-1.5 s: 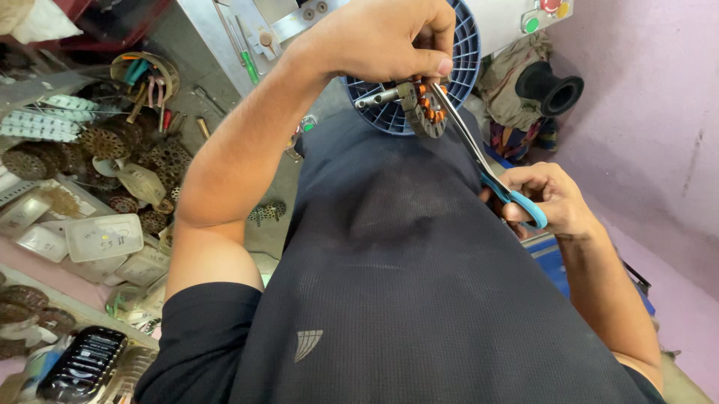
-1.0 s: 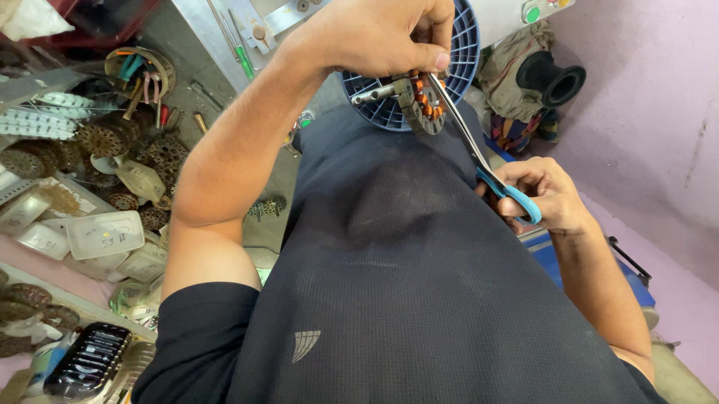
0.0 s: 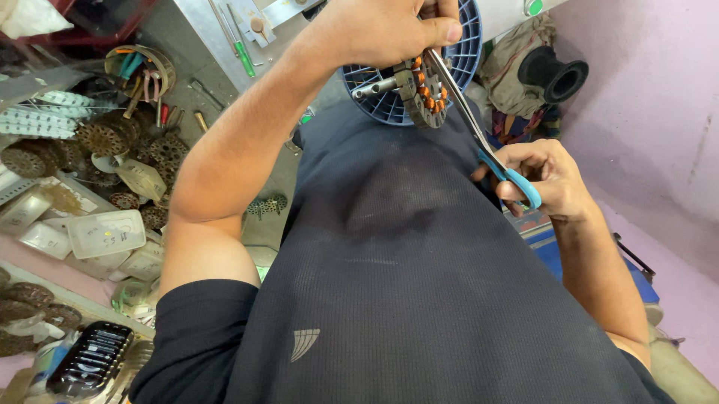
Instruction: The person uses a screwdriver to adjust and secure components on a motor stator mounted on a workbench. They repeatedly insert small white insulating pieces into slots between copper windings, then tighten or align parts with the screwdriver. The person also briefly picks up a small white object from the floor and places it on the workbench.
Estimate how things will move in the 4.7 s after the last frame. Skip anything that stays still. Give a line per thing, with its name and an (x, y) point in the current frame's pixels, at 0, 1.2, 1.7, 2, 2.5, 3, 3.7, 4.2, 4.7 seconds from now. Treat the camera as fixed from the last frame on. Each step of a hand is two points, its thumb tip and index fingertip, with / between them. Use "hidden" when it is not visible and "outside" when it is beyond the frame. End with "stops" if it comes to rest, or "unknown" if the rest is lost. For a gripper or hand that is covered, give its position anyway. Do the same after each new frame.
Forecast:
blue-handled scissors: (485, 153) (584, 131) (616, 160) (667, 51) outside (609, 14) stops
copper-wound stator with shaft: (424, 90) (480, 131) (480, 131) (480, 131) (480, 131) (464, 164) (464, 195) (451, 152) (432, 137)
right hand: (501, 194)/(483, 175) (580, 159)/(574, 146) (626, 167)/(624, 167) (685, 70)/(702, 66) outside (489, 181)/(507, 119) (484, 241)/(489, 161) (451, 205)/(464, 136) outside

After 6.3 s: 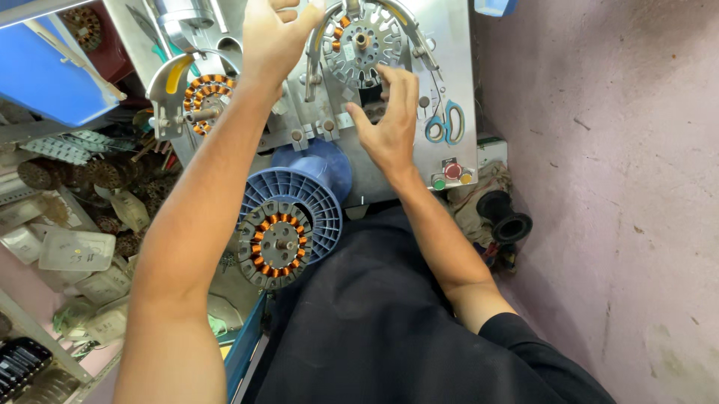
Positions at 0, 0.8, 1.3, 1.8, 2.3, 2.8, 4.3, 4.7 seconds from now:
copper-wound stator with shaft: (275, 244) (275, 244) (275, 244) (268, 211) (273, 213) (266, 232) (288, 216) (276, 232)
right hand: (350, 109)/(379, 67) (319, 67)/(374, 15) (423, 165)/(423, 148) (419, 160)/(427, 135) (420, 155)/(426, 135) (425, 160)/(431, 143) (276, 174)/(271, 141) (282, 55)/outside

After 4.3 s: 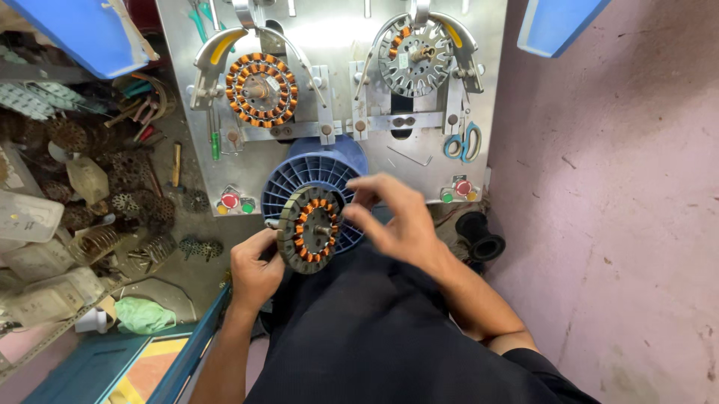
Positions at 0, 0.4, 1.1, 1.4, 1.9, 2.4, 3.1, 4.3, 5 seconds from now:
copper-wound stator with shaft: (310, 229) (299, 236) (297, 240) (300, 250) (301, 259) (296, 265) (286, 260) (284, 109) (184, 65)
left hand: (288, 241)/(288, 235) (291, 244)/(284, 237) (291, 239)/(285, 230) (297, 247)/(290, 238) (296, 251)/(291, 245) (286, 255)/(283, 253) (274, 248)/(269, 249) (280, 158)/(276, 150) (251, 119)/(249, 113)
right hand: (342, 212)/(349, 180) (376, 87)/(411, 24) (379, 76)/(411, 19) (375, 71)/(407, 8) (375, 73)/(405, 13) (369, 78)/(403, 14) (367, 77)/(397, 19) (302, 168)/(305, 89) (259, 133)/(294, 91)

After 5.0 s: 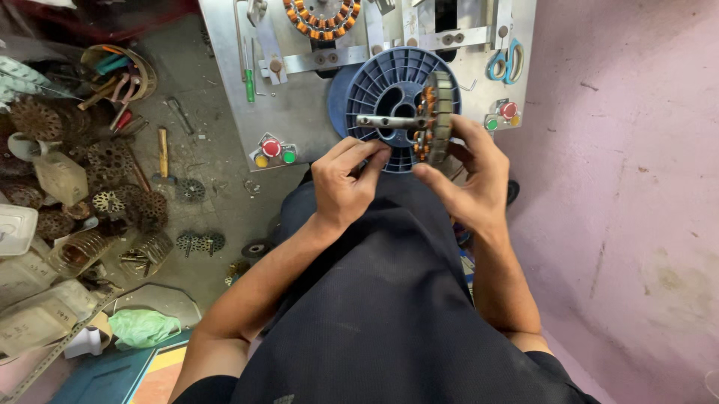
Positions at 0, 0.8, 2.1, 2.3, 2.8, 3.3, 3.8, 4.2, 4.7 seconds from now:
copper-wound stator with shaft: (435, 120) (320, 204) (394, 259) stops
green-handled screwdriver: (248, 79) (248, 79) (248, 79) (248, 79) (303, 92) (312, 115) (107, 141) (11, 86) (118, 30)
left hand: (384, 150)/(383, 144) (334, 148)/(334, 134) (251, 141)/(227, 136) (284, 114)/(263, 112) (324, 108)/(298, 97) (317, 125)/(311, 125) (137, 139)/(138, 141) (38, 79)/(42, 90) (148, 36)/(130, 54)
right hand: (415, 168)/(444, 118) (368, 185)/(378, 126) (435, 152)/(417, 146) (489, 132)/(456, 119) (476, 143)/(443, 138) (372, 128)/(368, 128) (359, 88)/(356, 86) (293, 21)/(291, 20) unknown

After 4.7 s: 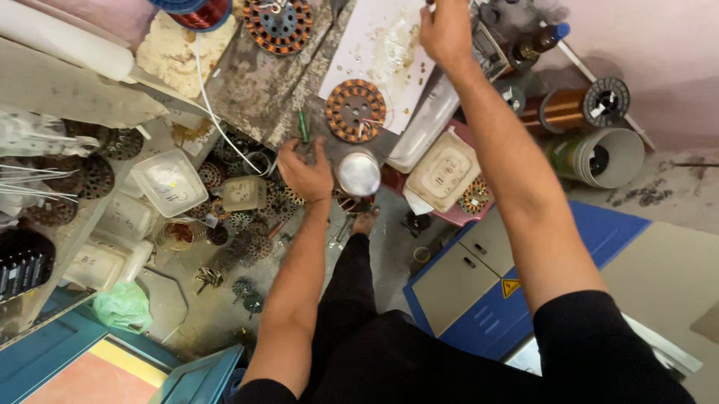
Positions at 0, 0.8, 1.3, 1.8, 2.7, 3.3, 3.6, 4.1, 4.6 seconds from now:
green-handled screwdriver: hidden (466, 163) (548, 318) (541, 378) outside outside outside (577, 315) (555, 357)
round orange lid: hidden hidden outside outside outside (619, 358) (623, 304) (662, 312) (662, 312)
translucent white plastic bag: hidden hidden (546, 254) (546, 254) (546, 254) (546, 254) (546, 254) (546, 254) (501, 302)
left hand: (319, 138)/(296, 141) (257, 46)/(247, 55) (408, 121)/(389, 123) (546, 369)/(547, 348) outside outside outside (589, 304)/(578, 310) (564, 328)/(555, 341)

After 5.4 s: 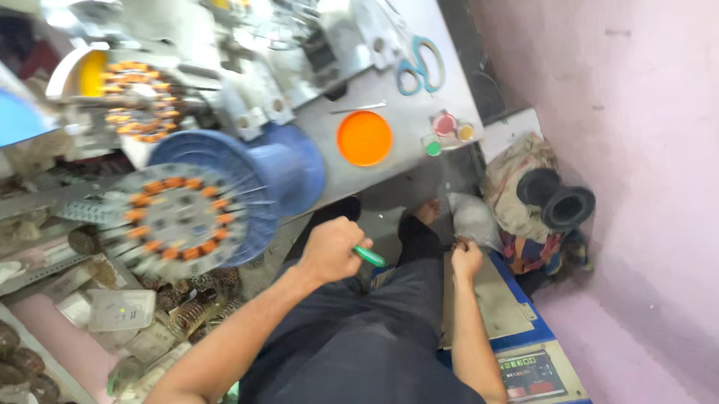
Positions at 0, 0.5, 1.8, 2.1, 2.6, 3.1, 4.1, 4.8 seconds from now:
green-handled screwdriver: (367, 256) (208, 285) (237, 344) (233, 335) (228, 321) (311, 239) (394, 197) (388, 208)
translucent white plastic bag: (474, 219) (474, 219) (474, 219) (474, 219) (474, 219) (474, 219) (497, 172) (475, 168)
left hand: (359, 247)/(346, 249) (215, 278)/(207, 292) (250, 328)/(247, 343) (251, 325)/(245, 335) (244, 311)/(238, 315) (321, 245)/(305, 250) (393, 204)/(381, 200) (386, 210)/(377, 206)
right hand: (454, 230)/(453, 224) (316, 104)/(344, 59) (269, 67)/(308, 28) (271, 63)/(309, 29) (293, 60)/(328, 30) (458, 196)/(478, 184) (466, 180)/(468, 174) (459, 174)/(463, 169)

